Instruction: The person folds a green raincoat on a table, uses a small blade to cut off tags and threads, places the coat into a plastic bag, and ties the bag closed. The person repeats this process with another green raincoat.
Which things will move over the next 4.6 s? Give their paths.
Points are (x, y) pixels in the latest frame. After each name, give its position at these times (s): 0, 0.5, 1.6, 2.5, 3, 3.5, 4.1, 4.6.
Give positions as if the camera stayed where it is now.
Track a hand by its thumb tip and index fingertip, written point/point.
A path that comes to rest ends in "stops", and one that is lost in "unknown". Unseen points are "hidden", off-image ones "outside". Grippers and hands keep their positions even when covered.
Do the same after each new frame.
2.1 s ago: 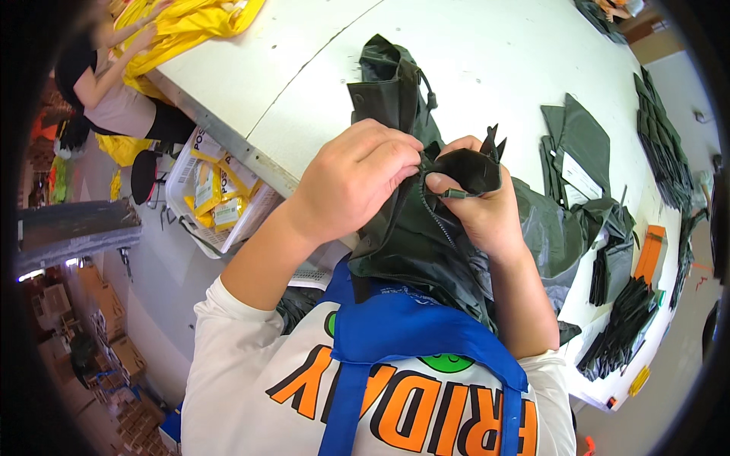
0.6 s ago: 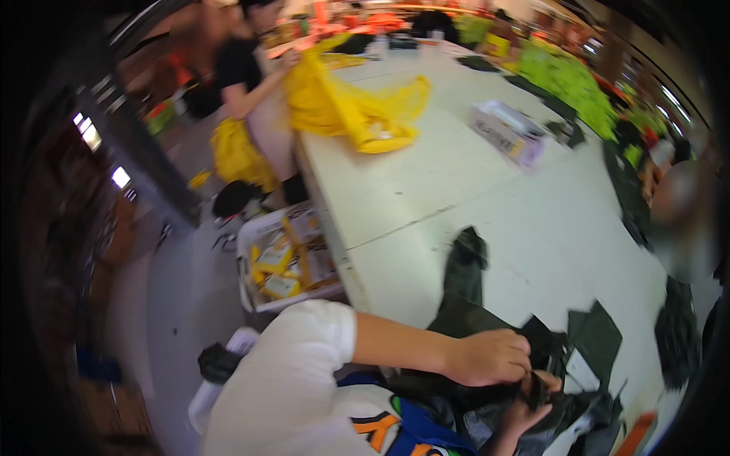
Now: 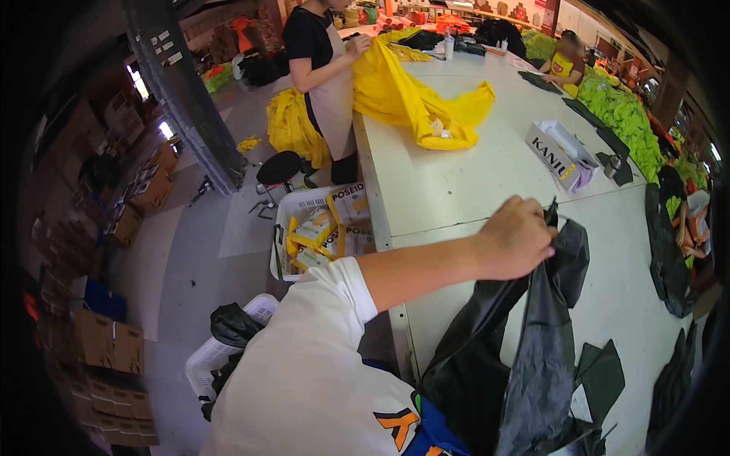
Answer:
dark green raincoat: (519, 353) (544, 395) (549, 413) (490, 403) (481, 398) (474, 390) stops
left hand: (547, 255)/(542, 244) (599, 308)/(585, 293) (546, 117)/(533, 107) (479, 413)/(482, 411) (466, 413)/(470, 407) (461, 418)/(465, 412) stops
right hand: outside (613, 444)/(613, 437) outside outside outside stops

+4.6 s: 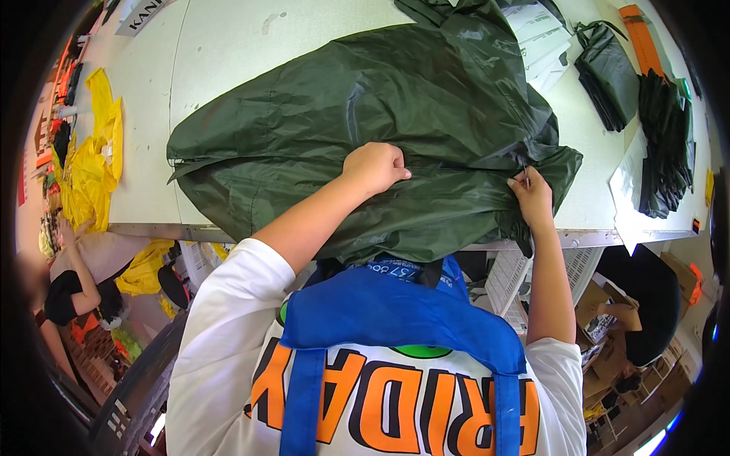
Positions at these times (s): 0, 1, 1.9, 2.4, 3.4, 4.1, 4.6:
dark green raincoat: (376, 139) (389, 148) (395, 139) (287, 13) (406, 107) outside hidden
small black thread snips: (526, 178) (389, 151) hidden hidden hidden hidden hidden
left hand: (406, 176)/(395, 172) (247, 175)/(247, 165) (240, 144)/(234, 125) (81, 178)/(71, 166) (238, 168)/(240, 150) unknown
right hand: (511, 182)/(521, 184) (384, 159)/(383, 150) (495, 23)/(516, 13) unknown

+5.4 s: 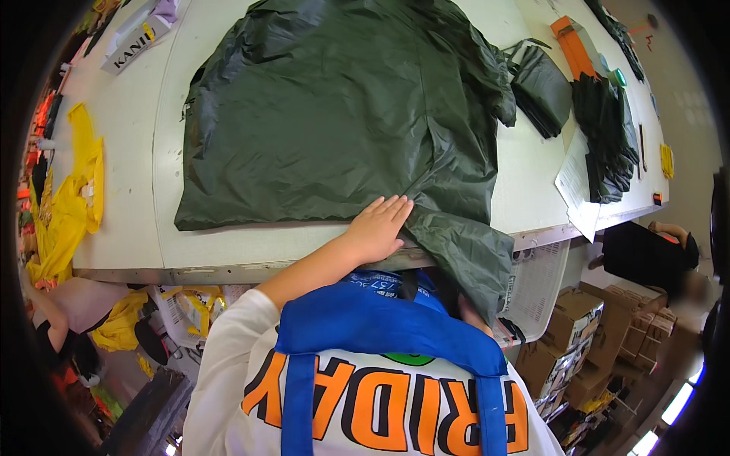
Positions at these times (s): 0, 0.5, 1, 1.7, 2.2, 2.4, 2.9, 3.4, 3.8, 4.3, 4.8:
dark green raincoat: (348, 125) (352, 116) (368, 124) (354, 134) (368, 141) (367, 135) (340, 111) (345, 138) (314, 155) (289, 176) (297, 168)
small black thread snips: hidden hidden hidden (432, 192) (427, 202) (427, 203) (426, 204) (429, 199) (323, 201) (346, 174) (330, 165)
left hand: (397, 240)/(411, 201) (395, 234)/(377, 225) (360, 244)/(360, 230) (257, 87)/(249, 86) (327, 117)/(339, 124) (326, 102)/(322, 106) (195, 27)/(197, 2) (253, 186)/(250, 179) (281, 215)/(285, 192) (261, 251)/(255, 241) (283, 266)/(272, 240)
right hand: (498, 295)/(500, 289) (497, 114)/(490, 114) (536, 133)/(549, 121) (422, 207)/(418, 190) (423, 205)/(421, 191) (423, 207)/(422, 192) (422, 207)/(423, 193) (426, 201)/(423, 186) (311, 215)/(308, 201) (330, 183)/(323, 182) (310, 176)/(313, 181)

